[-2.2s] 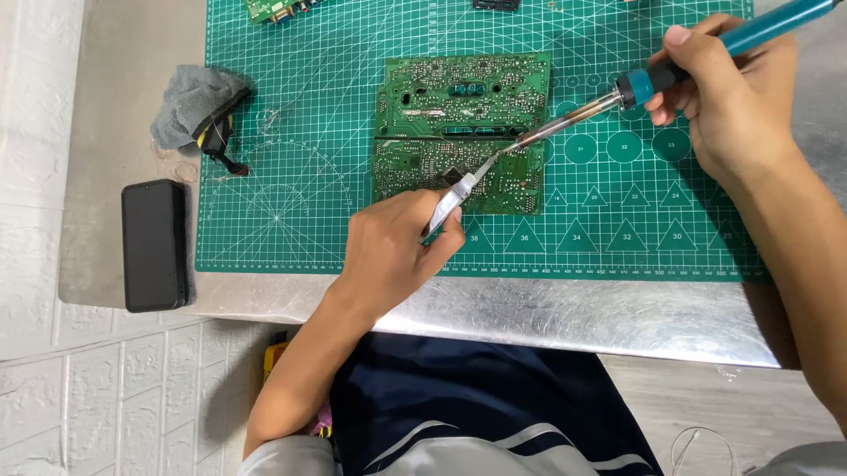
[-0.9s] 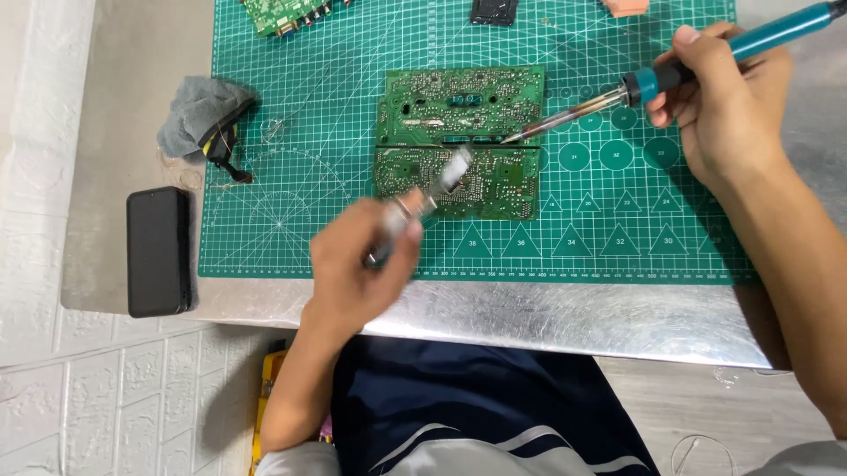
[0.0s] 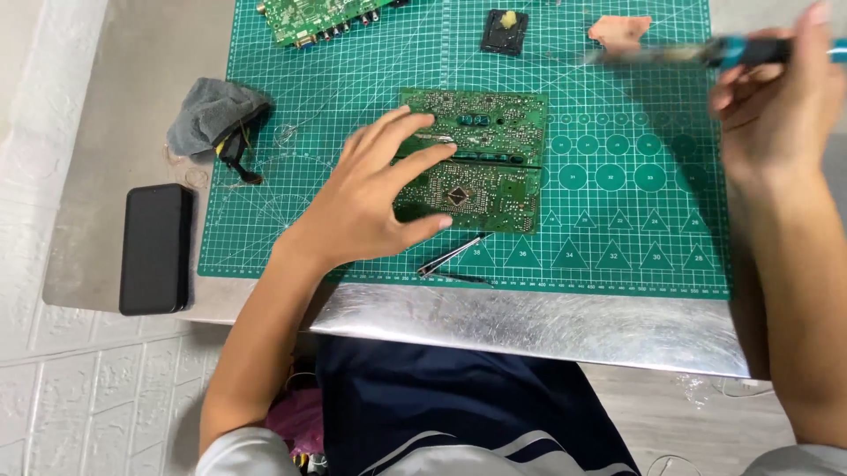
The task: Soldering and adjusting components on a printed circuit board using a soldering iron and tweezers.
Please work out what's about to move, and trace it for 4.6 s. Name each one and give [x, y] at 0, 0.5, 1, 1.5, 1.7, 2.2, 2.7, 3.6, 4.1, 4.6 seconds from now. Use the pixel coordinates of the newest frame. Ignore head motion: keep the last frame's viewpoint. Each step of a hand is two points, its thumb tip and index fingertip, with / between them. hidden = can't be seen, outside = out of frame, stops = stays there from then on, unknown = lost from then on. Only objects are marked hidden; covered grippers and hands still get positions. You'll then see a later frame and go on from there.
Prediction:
teal soldering iron: [741, 52] [743, 34] [720, 44] stops
left hand: [448, 219]/[453, 149] [455, 224]/[445, 152] [404, 170]/[426, 145] [442, 173]/[456, 162] [448, 174]/[459, 163] [449, 179]/[460, 175] [437, 174]/[459, 167] [438, 177]/[455, 172] [434, 181]/[451, 174] [438, 188]/[445, 180]
right hand: [818, 17]/[749, 49] [821, 9]/[735, 50] [636, 100]/[635, 132] [501, 238]/[494, 132] [499, 237]/[492, 133] [499, 232]/[489, 139] [500, 231]/[487, 141] [503, 231]/[487, 146] [505, 229]/[489, 151] [459, 299]/[451, 257]

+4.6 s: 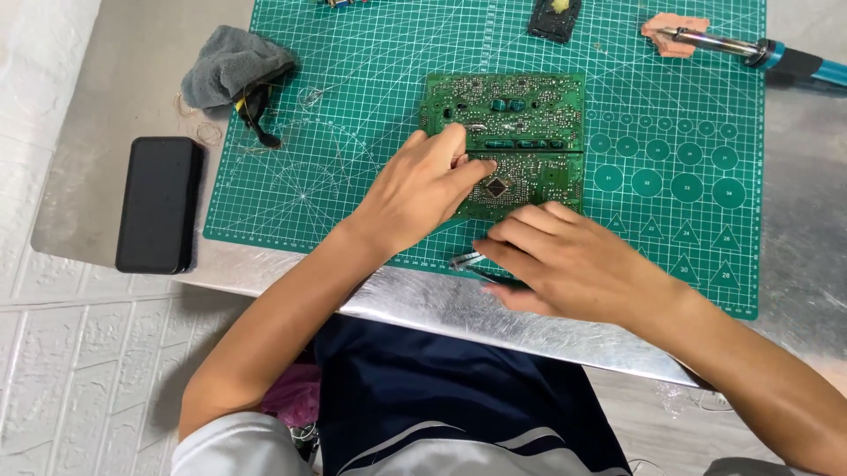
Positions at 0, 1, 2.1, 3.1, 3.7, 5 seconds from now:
green circuit board with square chip: [503, 147] [493, 144] [483, 145] [482, 145] [499, 142] [502, 139]
metal nail clipper with file: [476, 258] [538, 161] [526, 154] [523, 153] [527, 255] [537, 246]
left hand: [477, 172]/[486, 164] [464, 170]/[483, 161] [459, 168]/[473, 160] [456, 164]/[473, 155] [423, 125]/[427, 108] [496, 198]/[500, 160]
right hand: [487, 290]/[484, 246] [529, 186]/[521, 144] [519, 176]/[517, 137] [516, 174]/[519, 139] [521, 278]/[525, 251] [526, 167]/[523, 155]

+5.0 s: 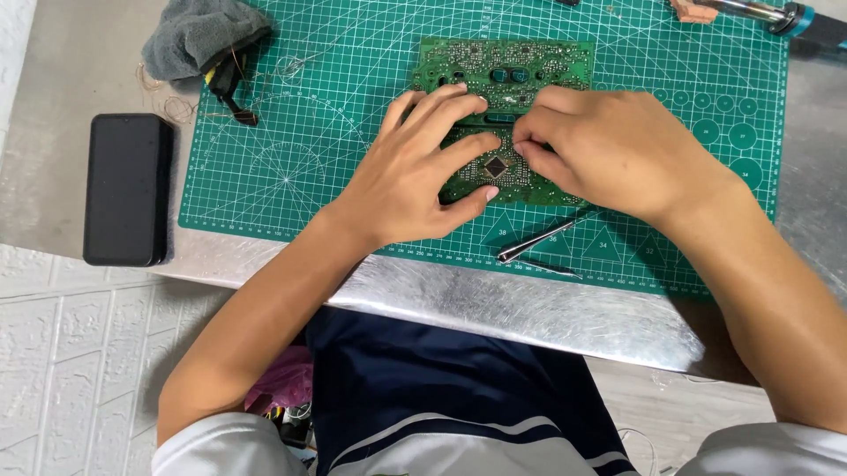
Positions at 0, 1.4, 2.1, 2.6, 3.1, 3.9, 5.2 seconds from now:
right hand: [525, 153]/[522, 139] [534, 150]/[539, 141] [530, 153]/[537, 142] [528, 154]/[532, 140] [545, 161]/[551, 140] [537, 154]/[539, 140] [529, 153]/[532, 138]

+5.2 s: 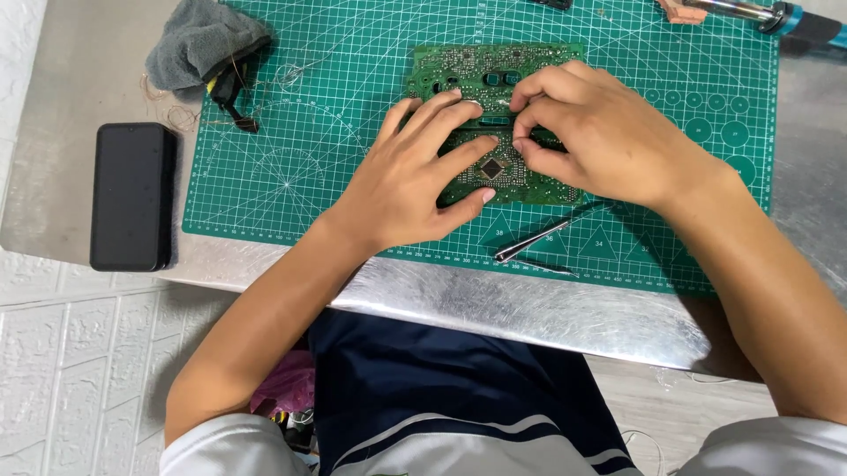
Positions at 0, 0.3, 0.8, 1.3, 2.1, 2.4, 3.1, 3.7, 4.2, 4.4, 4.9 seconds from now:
green circuit board with square chip: [498, 126] [498, 125] [519, 131] [531, 136] stops
grey cloth bundle with black and yellow wires: [208, 48] [208, 48] [208, 48] [208, 48] outside [311, 45] [512, 140] [500, 136] outside outside outside
left hand: [492, 193]/[494, 146] [489, 190]/[490, 140] [495, 213]/[498, 128] outside outside [322, 60]/[333, 46] [516, 175]/[506, 178] [501, 171]/[526, 155] outside unknown
right hand: [522, 154]/[525, 139] [524, 156]/[524, 142] [585, 163]/[573, 124] [623, 184]/[613, 149] [611, 181]/[598, 142] [596, 192]/[586, 138] [583, 202]/[571, 141] [577, 204]/[566, 140] [579, 205]/[566, 140] [580, 206]/[566, 143] [586, 207]/[572, 145]

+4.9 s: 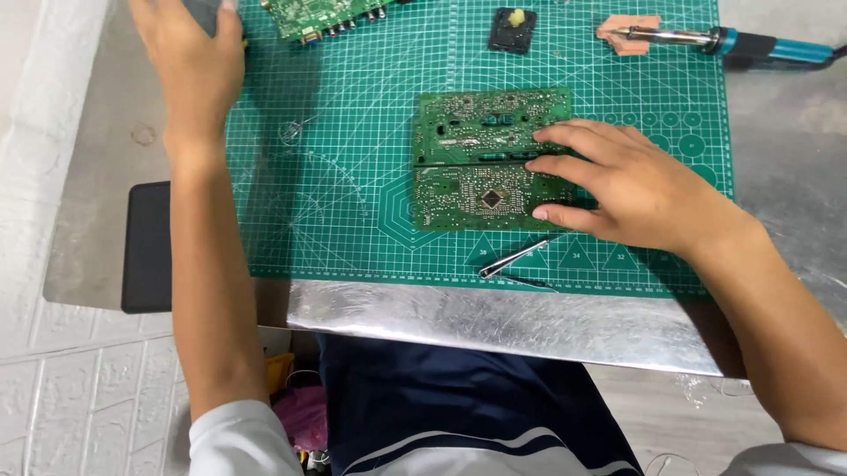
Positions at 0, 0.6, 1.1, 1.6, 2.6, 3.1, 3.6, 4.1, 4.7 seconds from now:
grey cloth bundle with black and yellow wires: [206, 19] [224, 65] stops
left hand: [225, 5]/outside [483, 199]/[489, 165] [484, 201]/[492, 176] [484, 199]/[492, 178] [486, 198]/[497, 180] [484, 200]/[495, 183] stops
right hand: [548, 220]/[530, 167] [532, 189]/[532, 169] [527, 183]/[527, 172] [527, 179]/[529, 170] [521, 179]/[528, 169] [528, 177]/[530, 168] [527, 180]/[529, 169] [518, 177]/[521, 168] [511, 174]/[515, 169]

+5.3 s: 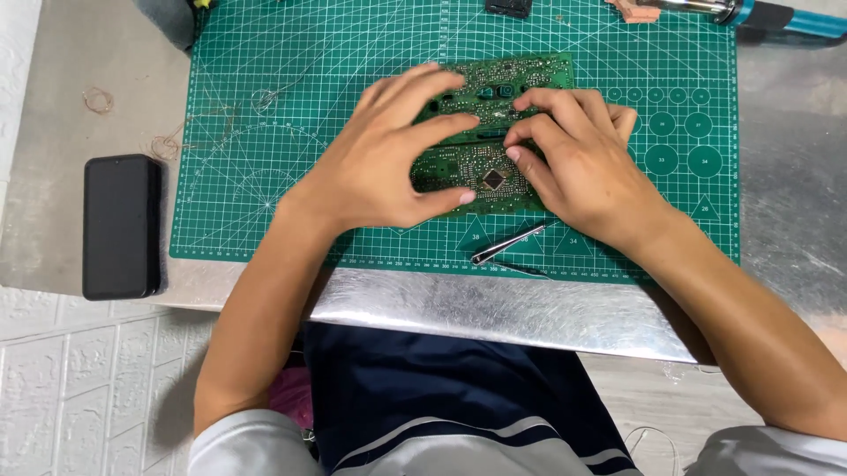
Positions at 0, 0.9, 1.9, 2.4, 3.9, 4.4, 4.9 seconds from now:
teal soldering iron: [748, 12] [748, 12] outside [842, 16] [700, 124] [689, 118] [683, 116]
green circuit board with square chip: [491, 135] [534, 132] stops
metal nail clipper with file: [508, 243] [508, 243] [520, 240] [484, 124] [472, 143] [463, 136] [459, 144]
left hand: [471, 198]/[478, 125] [452, 131]/[468, 119] [516, 276]/[508, 236] [483, 172]/[494, 137] [483, 158]/[442, 155] [463, 141]/[482, 115] [454, 149]/[478, 131]
right hand: [513, 155]/[514, 146] outside outside outside [704, 88]/[723, 127] [700, 81]/[722, 120] [699, 81]/[713, 121]

